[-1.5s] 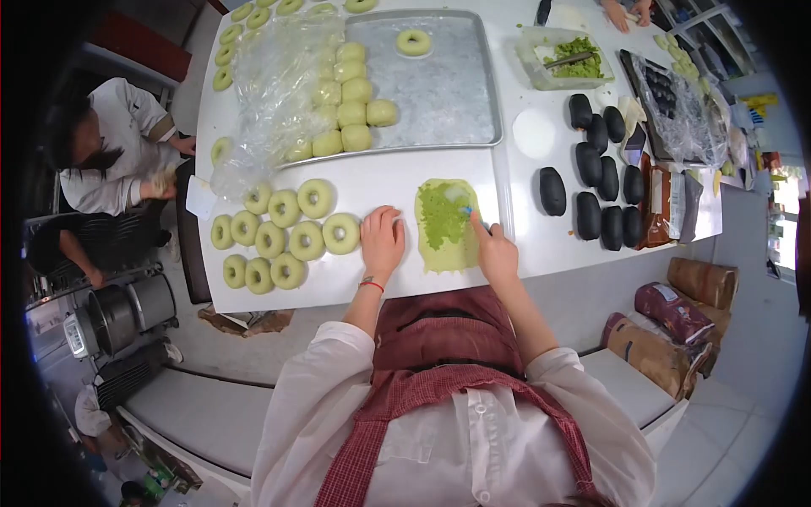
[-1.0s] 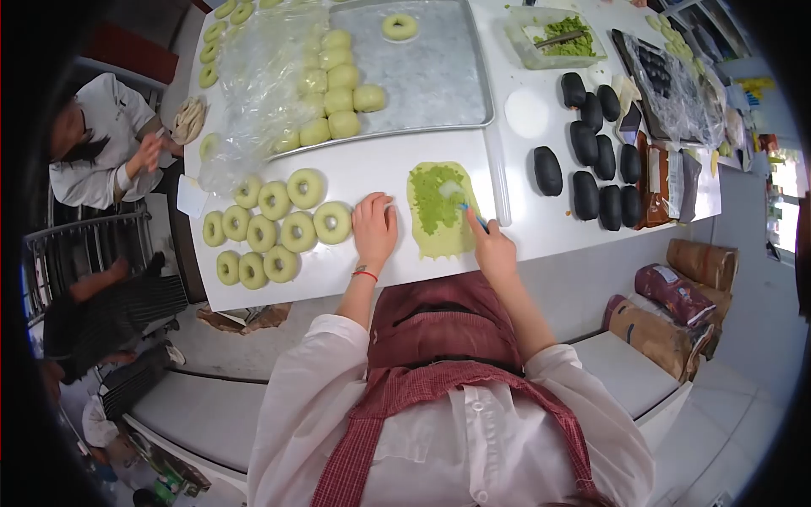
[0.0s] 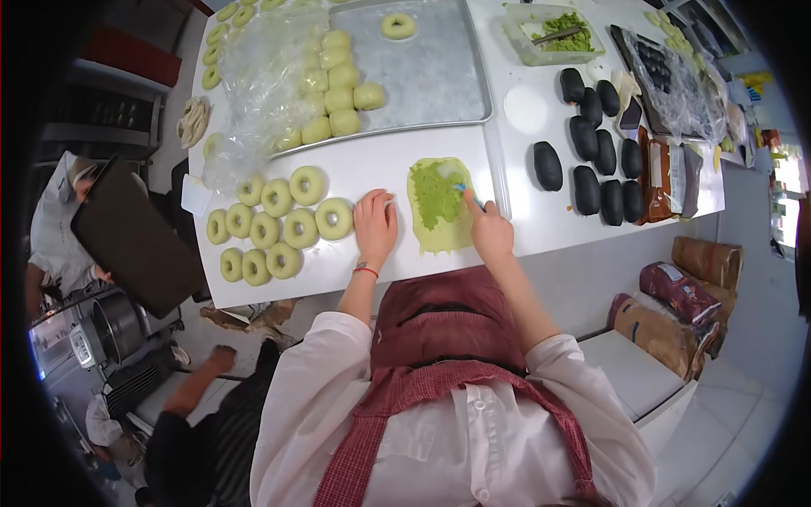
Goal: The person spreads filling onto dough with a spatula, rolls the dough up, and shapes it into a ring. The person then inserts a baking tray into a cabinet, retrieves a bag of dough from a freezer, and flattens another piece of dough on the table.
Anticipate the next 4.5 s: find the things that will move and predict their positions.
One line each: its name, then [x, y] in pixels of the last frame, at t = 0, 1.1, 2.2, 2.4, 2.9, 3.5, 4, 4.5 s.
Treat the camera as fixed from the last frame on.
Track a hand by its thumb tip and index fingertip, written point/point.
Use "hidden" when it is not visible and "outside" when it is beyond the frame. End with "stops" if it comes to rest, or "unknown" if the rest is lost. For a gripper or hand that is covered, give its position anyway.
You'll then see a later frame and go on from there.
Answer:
blue-handled spatula: [460, 188] [480, 239] [439, 224] [448, 244] [453, 234] [482, 250] [471, 234] [477, 219]
right hand: [481, 223]/[467, 195] [495, 268]/[486, 239] [465, 250]/[448, 225] [478, 261]/[457, 237] [489, 259]/[467, 236] [502, 271]/[492, 252] [488, 253]/[489, 271] [499, 251]/[484, 225]

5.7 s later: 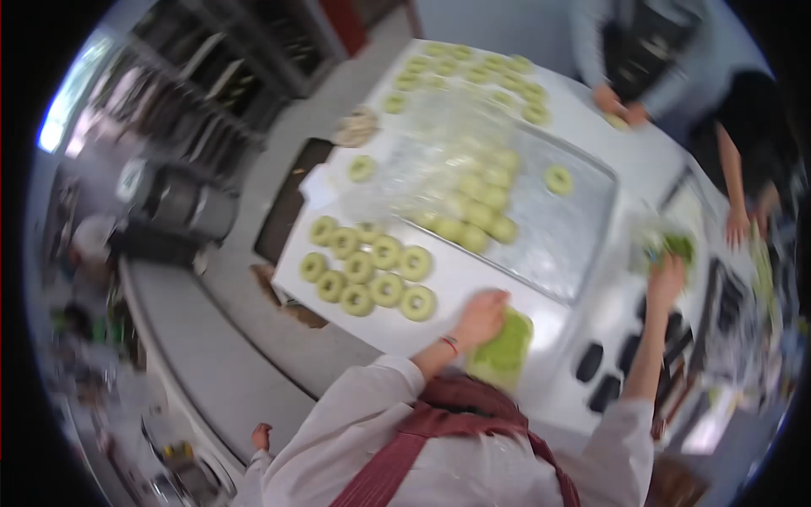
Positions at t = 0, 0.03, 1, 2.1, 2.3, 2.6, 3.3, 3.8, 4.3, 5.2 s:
blue-handled spatula: [654, 255] [653, 262] [652, 333] stops
pale green dough piece with green filling: [503, 346] [506, 347] [500, 381] [505, 334] [500, 370] [497, 385] [502, 386] [498, 383] [501, 384] [491, 379]
left hand: [504, 313]/[508, 294] [508, 317]/[514, 297] [508, 367]/[517, 349] [486, 351]/[494, 340] [490, 367]/[492, 362] [482, 392]/[486, 386] [473, 390]/[476, 384] [471, 406]/[477, 389] [489, 395]/[493, 388] [471, 392]/[477, 383]
right hand: [651, 262]/[657, 254] [646, 267]/[651, 261] [514, 372]/[523, 352] [510, 363]/[520, 345] [502, 375]/[512, 361] [495, 395]/[504, 380] [513, 413]/[513, 410] [501, 419]/[507, 406] [496, 400]/[503, 390] [484, 396]/[487, 384]

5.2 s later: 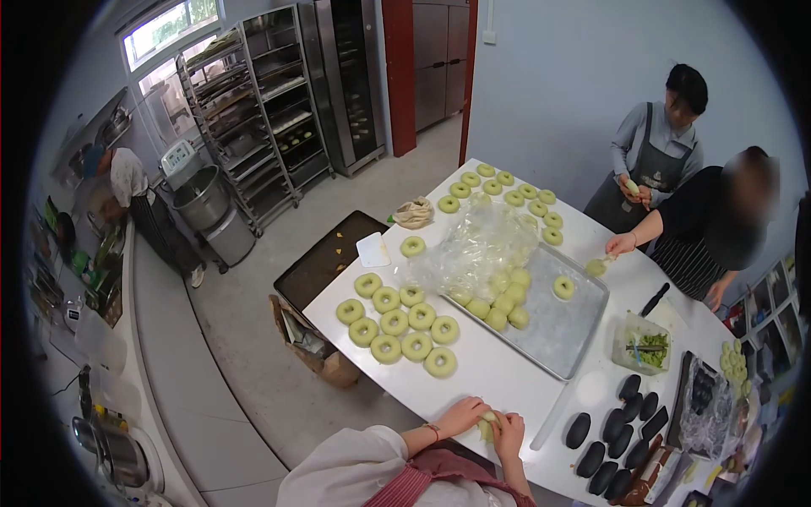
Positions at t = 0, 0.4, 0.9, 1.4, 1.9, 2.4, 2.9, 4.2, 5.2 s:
pale green dough piece with green filling: [488, 422] [486, 420] [495, 424] [497, 430] [505, 407] [500, 410] [518, 372] [515, 384] [524, 385]
left hand: [479, 419]/[486, 411] [477, 420]/[479, 412] [479, 427]/[483, 414] [487, 424]/[491, 416] [489, 401]/[494, 391] [489, 408]/[501, 402] [519, 353]/[528, 340] [509, 390]/[522, 375] [500, 379]/[512, 367]
right hand: [490, 425]/[494, 413] [485, 423]/[491, 411] [500, 433]/[514, 416] [504, 439]/[514, 431] [518, 420]/[525, 410] [508, 423]/[511, 409] [532, 358]/[537, 351] [508, 388]/[525, 376] [534, 406]/[543, 388]

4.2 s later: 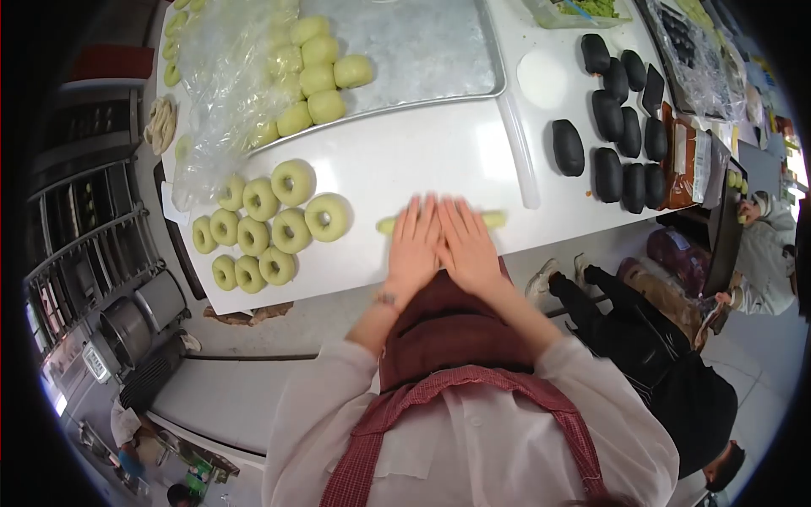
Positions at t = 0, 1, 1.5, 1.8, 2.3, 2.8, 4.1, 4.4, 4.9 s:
pale green dough piece with green filling: [440, 222] [453, 217] [414, 243] [405, 229] [402, 223] [397, 229] [399, 237] [409, 233] [390, 237]
translucent white rolling pin: [518, 151] [518, 151] [524, 162] [505, 200] [500, 202] [479, 200] [464, 216] [495, 242] [547, 229]
left hand: [441, 230]/[438, 197] [415, 238]/[413, 212] [430, 269]/[433, 253] [453, 227]/[453, 212] [448, 218]/[445, 202] [441, 221]/[438, 207] [441, 226]/[438, 210] [453, 223]/[452, 205] [458, 231]/[458, 204]
right hand: [436, 237]/[442, 200] [492, 225]/[484, 197] [505, 162]/[519, 141] [488, 187]/[488, 167] [468, 203]/[460, 184] [451, 164]/[455, 126] [450, 186]/[450, 151] [471, 234]/[470, 205] [402, 233]/[389, 215]

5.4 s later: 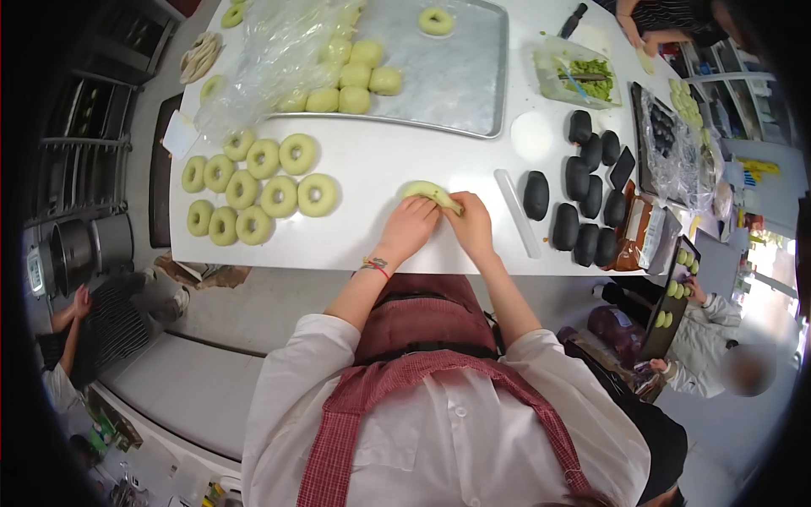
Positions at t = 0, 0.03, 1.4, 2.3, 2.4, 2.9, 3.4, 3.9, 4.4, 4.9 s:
pale green dough piece with green filling: [430, 193] [429, 191] [425, 183] [424, 195] [420, 195] [423, 200] [435, 224] [412, 207] [419, 213] [419, 212]
left hand: [433, 218]/[436, 208] [435, 217]/[436, 209] [429, 198]/[425, 188] [428, 215]/[427, 209] [426, 221]/[426, 216] [418, 229]/[419, 223] [432, 238]/[431, 226] [398, 205]/[397, 198] [413, 220]/[414, 213] [413, 225]/[414, 220]
right hand: [447, 205]/[454, 195] [448, 202]/[453, 192] [431, 207]/[447, 188] [441, 218]/[438, 208] [436, 216]/[435, 205] [434, 217]/[435, 213] [442, 241]/[439, 233] [420, 206]/[418, 197] [428, 222]/[428, 216] [443, 221]/[442, 218]

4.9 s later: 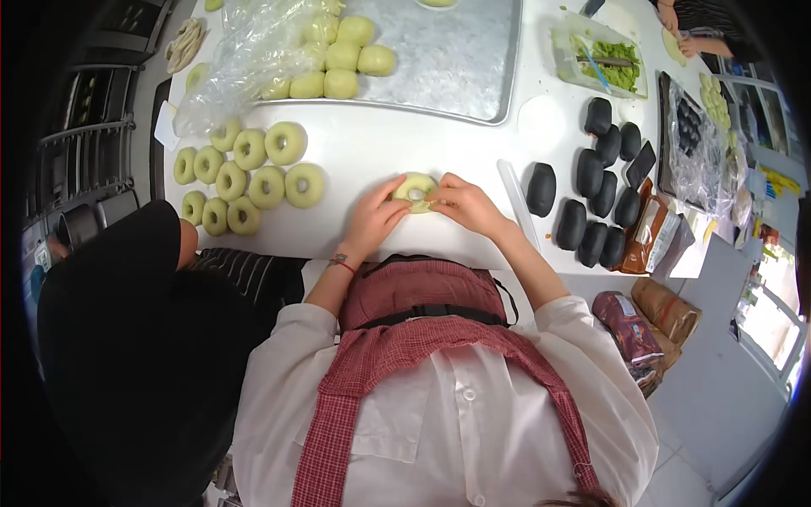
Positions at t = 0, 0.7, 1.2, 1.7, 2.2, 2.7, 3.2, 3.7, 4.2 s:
pale green dough piece with green filling: [416, 193] [414, 187] [373, 183] [429, 188] [353, 143] [334, 144] stops
left hand: [406, 210]/[406, 205] [427, 198]/[415, 185] [337, 175]/[363, 172] [371, 193]/[380, 186] [305, 245]/[302, 219] [352, 356]/[362, 332] [363, 399]/[365, 380] [374, 403]/[371, 372] [378, 403]/[376, 377]
right hand: [436, 208]/[435, 204] [545, 135]/[554, 132] [467, 179]/[470, 178] [432, 202]/[440, 186] [363, 166]/[369, 150] [414, 265]/[436, 279] [542, 324]/[542, 324] [554, 356]/[559, 359] [548, 367]/[544, 360]

